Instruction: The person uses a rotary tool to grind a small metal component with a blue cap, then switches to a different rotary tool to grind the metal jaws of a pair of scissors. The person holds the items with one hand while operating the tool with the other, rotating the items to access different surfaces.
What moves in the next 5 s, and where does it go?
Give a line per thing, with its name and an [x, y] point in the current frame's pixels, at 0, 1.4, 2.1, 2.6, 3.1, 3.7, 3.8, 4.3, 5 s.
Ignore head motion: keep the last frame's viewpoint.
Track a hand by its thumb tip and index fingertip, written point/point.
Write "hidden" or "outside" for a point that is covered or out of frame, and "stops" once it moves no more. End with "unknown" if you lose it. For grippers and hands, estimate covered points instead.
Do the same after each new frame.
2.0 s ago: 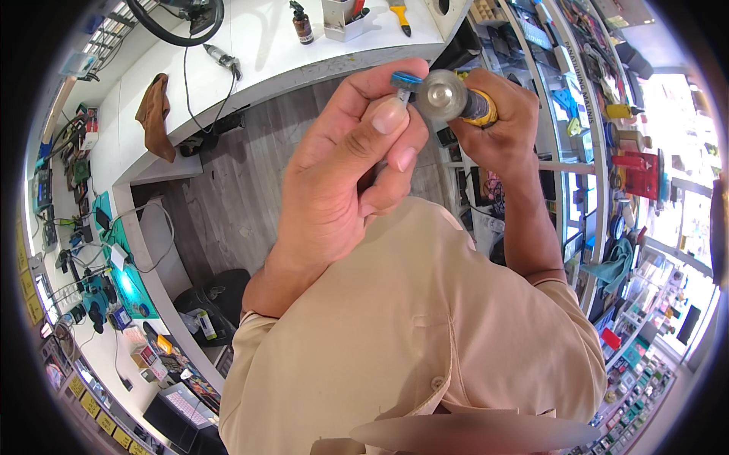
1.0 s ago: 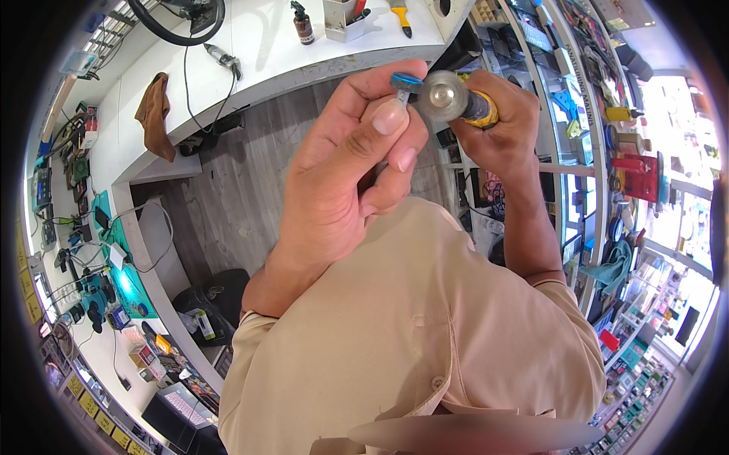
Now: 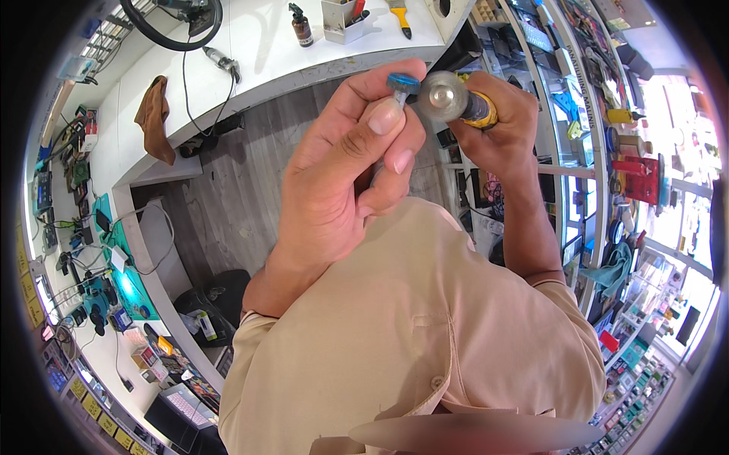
small metal screwdriver-like rod with blue cap: [399, 99] [397, 98] [395, 95] [396, 105] [396, 105] [404, 98] [404, 97] [411, 101] [376, 64]
yellow and black rotary tool: [477, 108] [478, 108] [496, 116] [504, 97] [507, 91] [510, 92] [510, 92] [513, 86] [485, 102]
left hand: [379, 100]/[415, 69] [384, 101]/[410, 73] [390, 102]/[402, 71] [375, 117]/[385, 91] [379, 124]/[384, 96] [381, 117]/[383, 93] [384, 114]/[386, 91] [391, 115]/[394, 95] [377, 74]/[394, 76]
right hand: [438, 112]/[455, 101] [436, 106]/[456, 100] [461, 105]/[479, 104] [486, 100]/[485, 74] [490, 93]/[484, 66] [493, 95]/[489, 69] [493, 95]/[490, 69] [493, 90]/[492, 68] [439, 106]/[458, 127]

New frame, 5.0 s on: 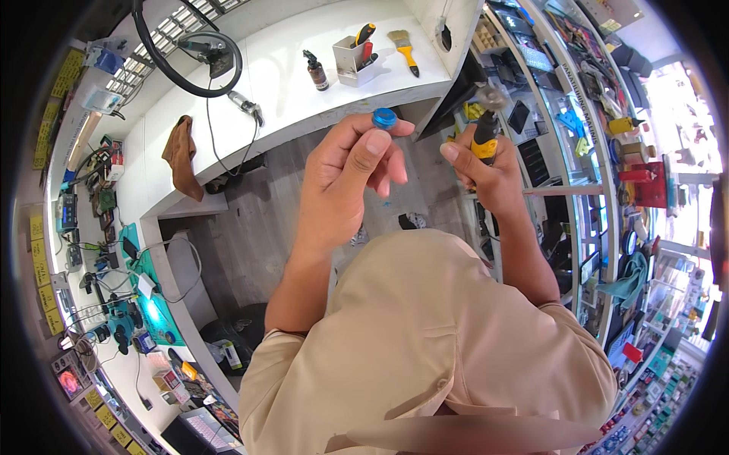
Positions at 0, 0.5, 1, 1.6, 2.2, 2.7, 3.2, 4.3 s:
small metal screwdriver-like rod with blue cap: [384, 122] [394, 153] [397, 157] [397, 139] [392, 150] [394, 144] [381, 153] [380, 159]
yellow and black rotary tool: [484, 140] [479, 123] [468, 128] [451, 126] [454, 120] [467, 137] [459, 127] [436, 164]
left hand: [385, 132]/[400, 129] [378, 129]/[414, 135] [382, 134]/[400, 139] [391, 139]/[393, 150] [363, 125]/[405, 139] [367, 119]/[413, 120] [350, 123]/[399, 112] [369, 171]/[388, 147]
right hand: [443, 148]/[462, 166] [432, 130]/[410, 118] [419, 141]/[412, 132] [411, 140]/[408, 137] [424, 141]/[420, 143] [432, 144]/[433, 141] [423, 139]/[424, 145] [419, 175]/[423, 165]

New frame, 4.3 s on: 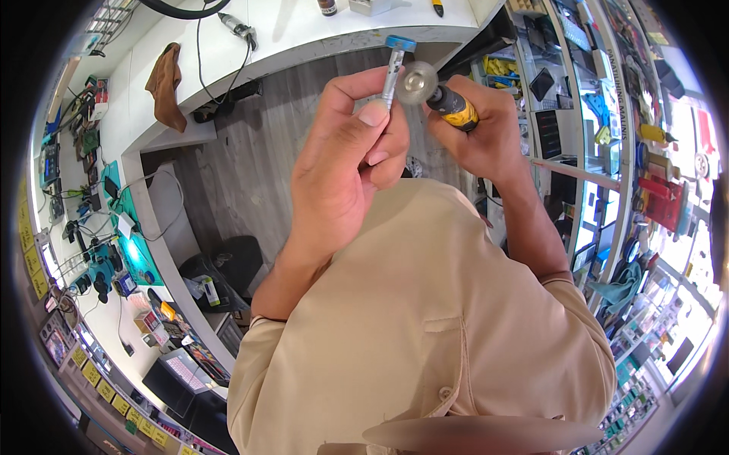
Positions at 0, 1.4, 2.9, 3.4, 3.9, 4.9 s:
small metal screwdriver-like rod with blue cap: [388, 91] [410, 79] [419, 92] stops
yellow and black rotary tool: [456, 110] [467, 106] [474, 118] [474, 113] [475, 115] [476, 118]
left hand: [371, 105]/[401, 77] [393, 95]/[413, 71] [399, 111]/[429, 84] [400, 106]/[430, 80] [403, 110]/[429, 81] [415, 111]/[422, 86]
right hand: [431, 120]/[439, 109] [438, 112]/[446, 106] [443, 119]/[453, 116] [443, 116]/[453, 110] [443, 119]/[454, 111] [446, 122]/[459, 115]

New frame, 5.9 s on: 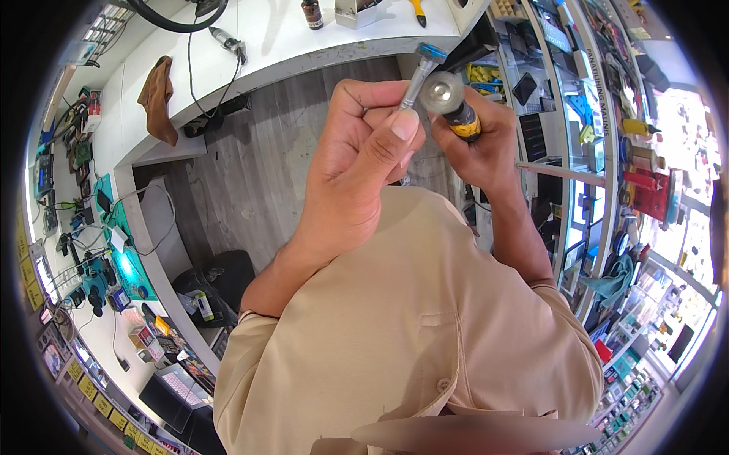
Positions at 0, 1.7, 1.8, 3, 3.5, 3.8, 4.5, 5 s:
small metal screwdriver-like rod with blue cap: [411, 94] [415, 99] [411, 97] [412, 107] [408, 106] [409, 110] [406, 109] [379, 100]
yellow and black rotary tool: [461, 121] [462, 120] [463, 119] [460, 124] [462, 124] [458, 126] [462, 126] [442, 141]
left hand: [406, 119]/[406, 93] [411, 121]/[410, 97] [406, 119]/[407, 95] [388, 115]/[421, 103] [386, 116]/[413, 104] [389, 120]/[419, 106] [381, 121]/[408, 110] [368, 111]/[392, 92]
right hand: [432, 124]/[443, 118] [431, 121]/[444, 118] [433, 121]/[445, 119] [429, 126]/[440, 122] [430, 126]/[441, 122] [429, 128]/[438, 122] [429, 127]/[440, 124] [401, 164]/[411, 173]

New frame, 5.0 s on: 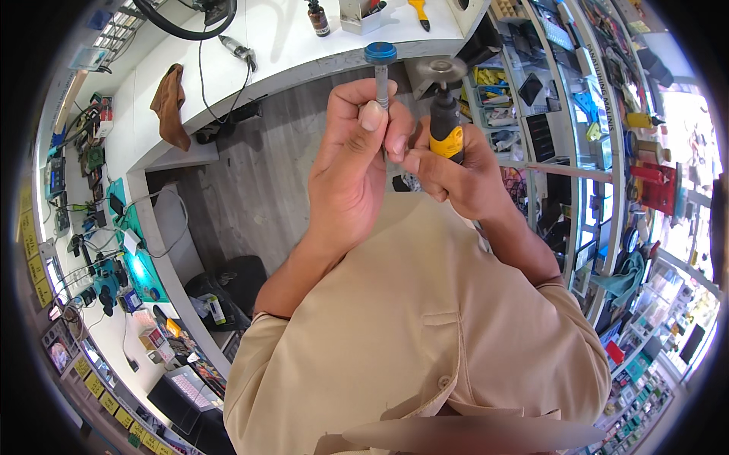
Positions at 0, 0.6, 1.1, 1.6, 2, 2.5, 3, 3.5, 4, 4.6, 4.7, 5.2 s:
yellow and black rotary tool: [445, 136] [430, 147] [428, 154] [426, 154] [425, 148] [424, 145] [423, 144] [423, 144] [425, 147] [426, 151] stops
left hand: [371, 107]/[394, 89] [373, 114]/[387, 95] [373, 121]/[380, 100] [368, 118]/[381, 97] [365, 110]/[384, 94] [363, 102]/[384, 90] [362, 100]/[383, 89] [360, 102]/[384, 89] [364, 103]/[387, 92] [378, 111]/[386, 96] [379, 112]/[387, 97] [373, 123]/[384, 107]
right hand: [406, 159]/[416, 168] [393, 176]/[399, 182] [393, 184]/[395, 180] [391, 181]/[392, 176] [389, 177]/[391, 173] [389, 172]/[391, 169] [388, 168]/[387, 162] [386, 168]/[384, 160] [390, 170]/[383, 158] [392, 174]/[390, 166] [392, 176]/[389, 165] [392, 182]/[390, 173]

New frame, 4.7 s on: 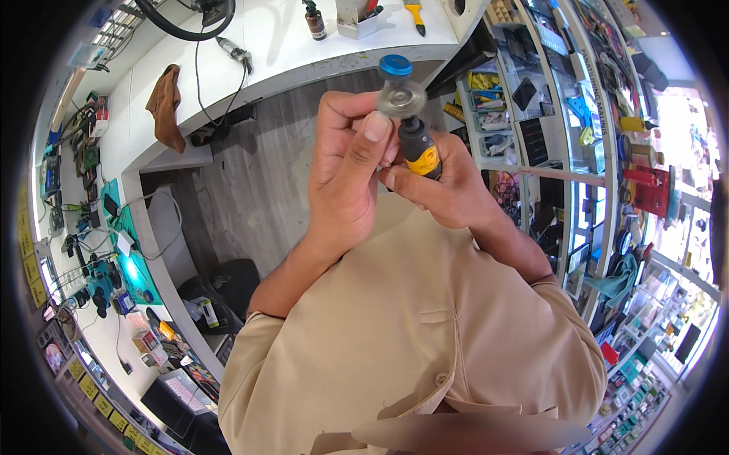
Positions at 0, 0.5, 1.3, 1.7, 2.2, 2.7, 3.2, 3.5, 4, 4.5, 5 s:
small metal screwdriver-like rod with blue cap: [387, 100] [383, 109] [381, 122] [379, 122] [377, 119] [378, 104] [381, 107] [366, 100] [388, 141] [399, 85] [553, 105]
yellow and black rotary tool: [420, 156] [421, 160] [421, 168] [419, 168] [421, 161] [421, 153] [419, 154] [455, 134] [440, 106] [450, 102] [562, 122]
left hand: [375, 116]/[383, 101] [368, 127]/[379, 112] [360, 134]/[380, 119] [357, 131]/[378, 115] [350, 113]/[389, 109] [358, 107]/[382, 105] [359, 108]/[384, 104] [346, 102]/[387, 97] [366, 75]/[392, 80] [411, 21]/[417, 30] [556, 110]/[550, 104]
right hand: [387, 179]/[383, 169] [386, 186]/[384, 177] [386, 193]/[383, 182] [384, 193]/[380, 180] [384, 185]/[377, 173] [385, 181]/[385, 175] [384, 181]/[381, 174] [403, 151]/[397, 151] [396, 110]/[385, 101] [432, 92]/[424, 86] [550, 118]/[541, 118]

